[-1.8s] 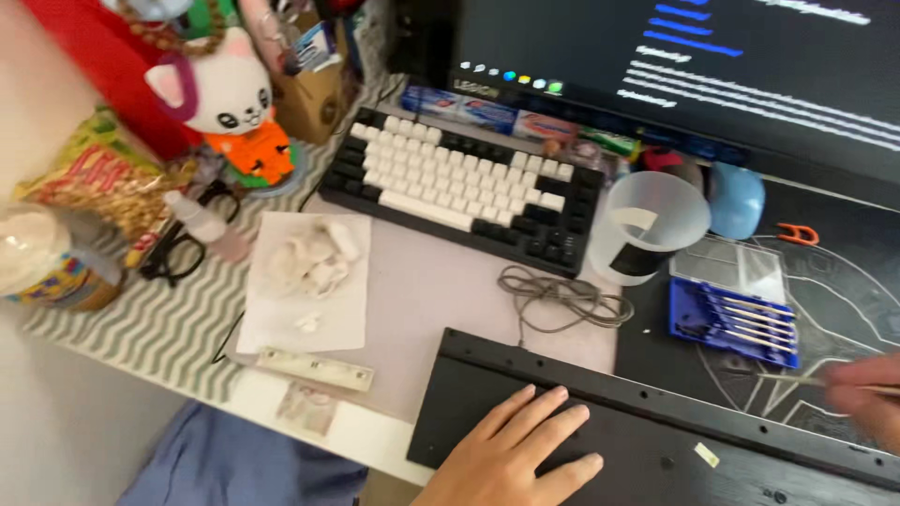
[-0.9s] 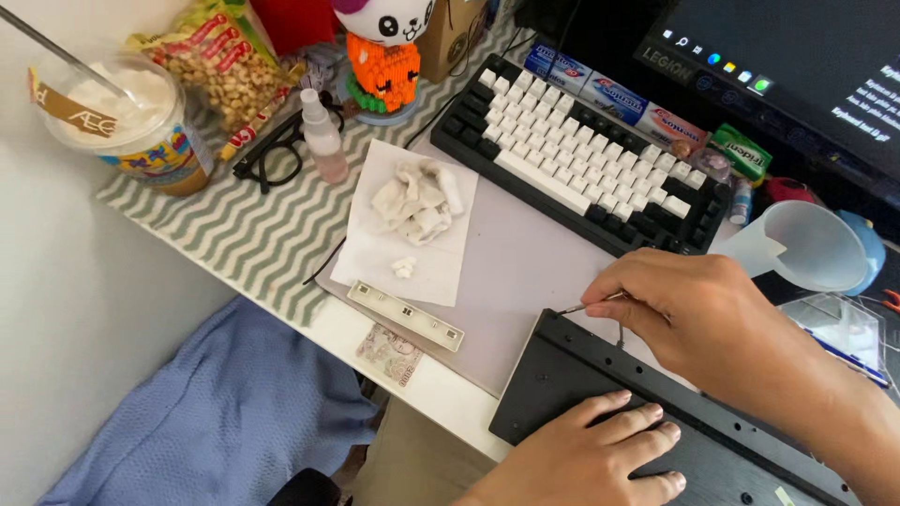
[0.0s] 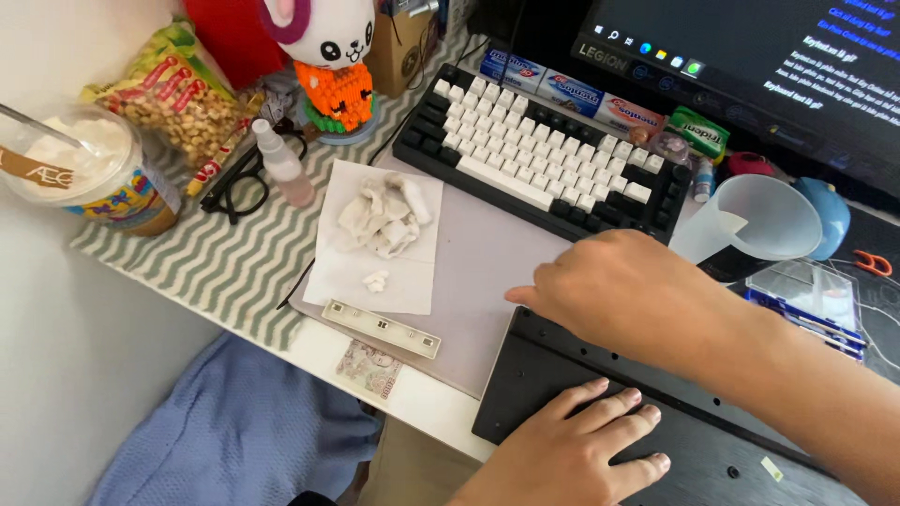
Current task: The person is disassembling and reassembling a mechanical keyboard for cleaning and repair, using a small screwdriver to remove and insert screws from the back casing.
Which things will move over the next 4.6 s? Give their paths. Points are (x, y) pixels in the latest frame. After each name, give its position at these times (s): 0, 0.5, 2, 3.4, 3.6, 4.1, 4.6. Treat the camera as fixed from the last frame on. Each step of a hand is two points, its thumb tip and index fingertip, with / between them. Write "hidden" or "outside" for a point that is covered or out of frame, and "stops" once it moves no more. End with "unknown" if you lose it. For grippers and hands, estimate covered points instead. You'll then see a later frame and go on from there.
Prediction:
left hand: (639, 487)/(662, 461) (638, 490)/(660, 464) (634, 494)/(658, 463) outside/(659, 462) stops
right hand: (522, 302)/(590, 306) (527, 308)/(582, 306) (530, 317)/(571, 316) (579, 318)/(602, 330) (575, 322)/(586, 332) (576, 317)/(588, 328) (556, 327)/(610, 337)

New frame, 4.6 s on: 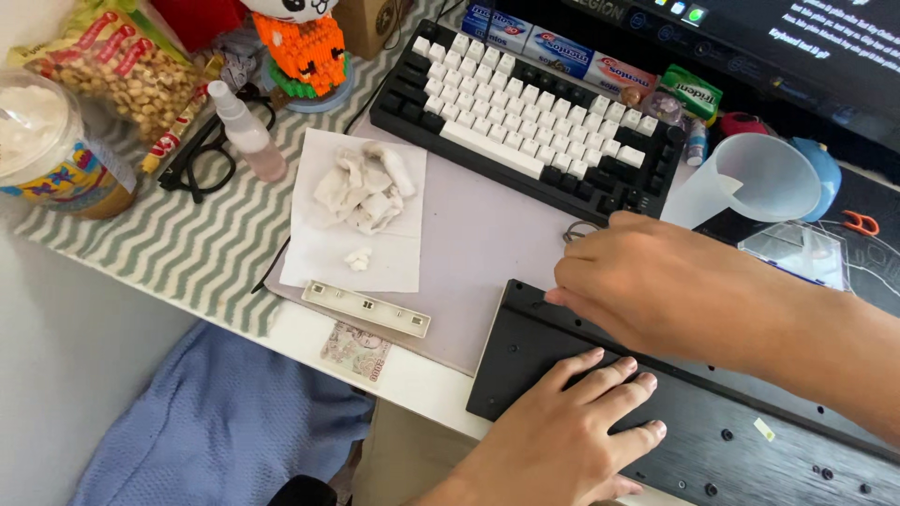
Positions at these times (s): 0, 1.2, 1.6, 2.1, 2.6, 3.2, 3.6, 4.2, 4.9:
left hand: (633, 482)/(657, 428) (640, 484)/(661, 429) (638, 483)/(658, 429) (641, 485)/(661, 429) (637, 487)/(659, 432) (649, 491)/(668, 434) (607, 440)/(616, 421) (720, 471)/(706, 416) (668, 408)/(683, 382)
right hand: (550, 301)/(605, 308) (546, 301)/(567, 275) (538, 304)/(596, 294) (535, 312)/(594, 300) (591, 291)/(584, 318) (611, 305)/(632, 311) outside outside outside

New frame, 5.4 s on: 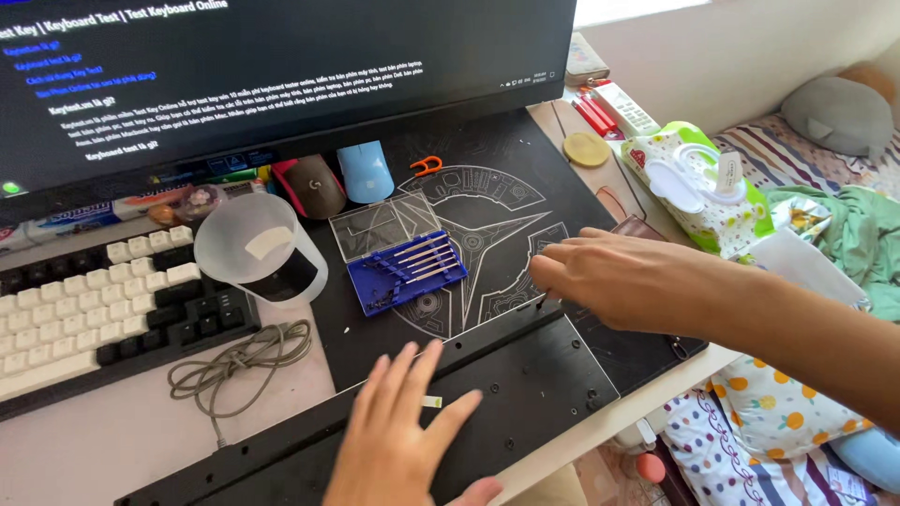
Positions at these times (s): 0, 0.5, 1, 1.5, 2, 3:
small silver screwdriver: (546, 297) (544, 300) (552, 287) (473, 297) (482, 294) (501, 286)
left hand: (501, 473)/(477, 394) (519, 465)/(498, 384) (512, 473)/(495, 391) (505, 486)/(487, 391) (489, 491)/(478, 405) (340, 311)/(359, 322)
right hand: (601, 281)/(570, 296) (540, 303)/(572, 297) (547, 290)/(568, 287) (456, 294)/(457, 289) (370, 292)/(375, 299) (588, 354)/(586, 351)

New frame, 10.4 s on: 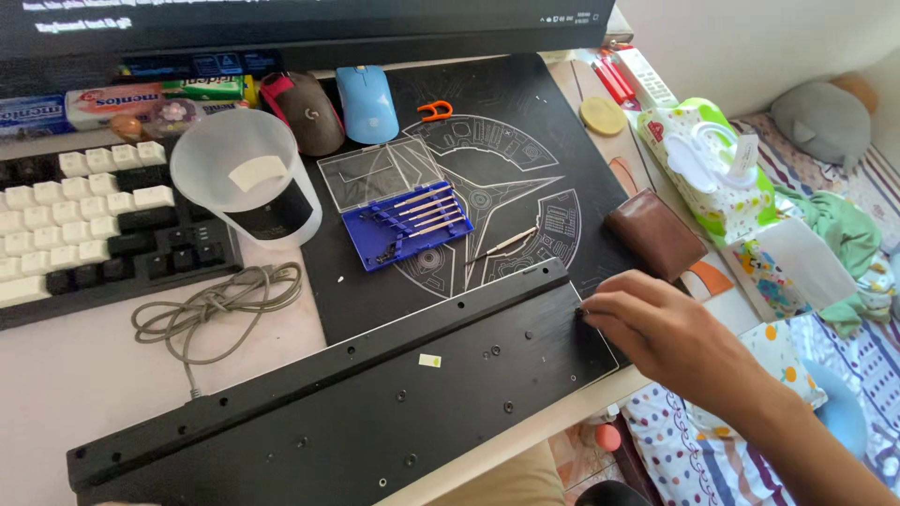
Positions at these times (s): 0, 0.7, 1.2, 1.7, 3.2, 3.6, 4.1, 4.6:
left hand: outside/(208, 480) outside/(335, 379) outside/(337, 381) outside outside outside outside outside
right hand: (595, 320)/(584, 308) (612, 311)/(588, 318) (431, 278)/(441, 272) (383, 262)/(376, 259) outside outside outside outside

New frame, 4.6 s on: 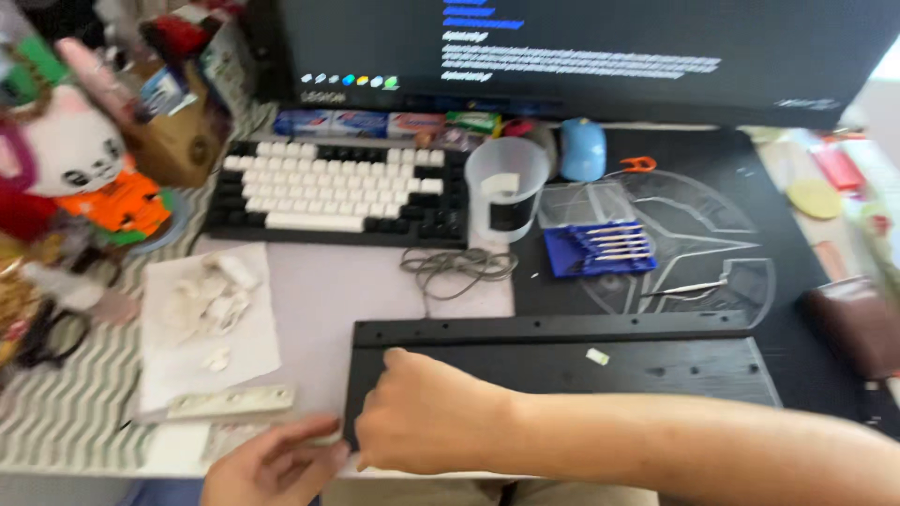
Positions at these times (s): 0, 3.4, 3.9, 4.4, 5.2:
small silver screwdriver: (688, 290) (688, 290) (688, 290) (688, 290) (845, 358)
right hand: (378, 447)/(404, 440) (805, 437)/(799, 441) (817, 434)/(781, 416) (754, 292)/(756, 290) (879, 361)/(862, 351)

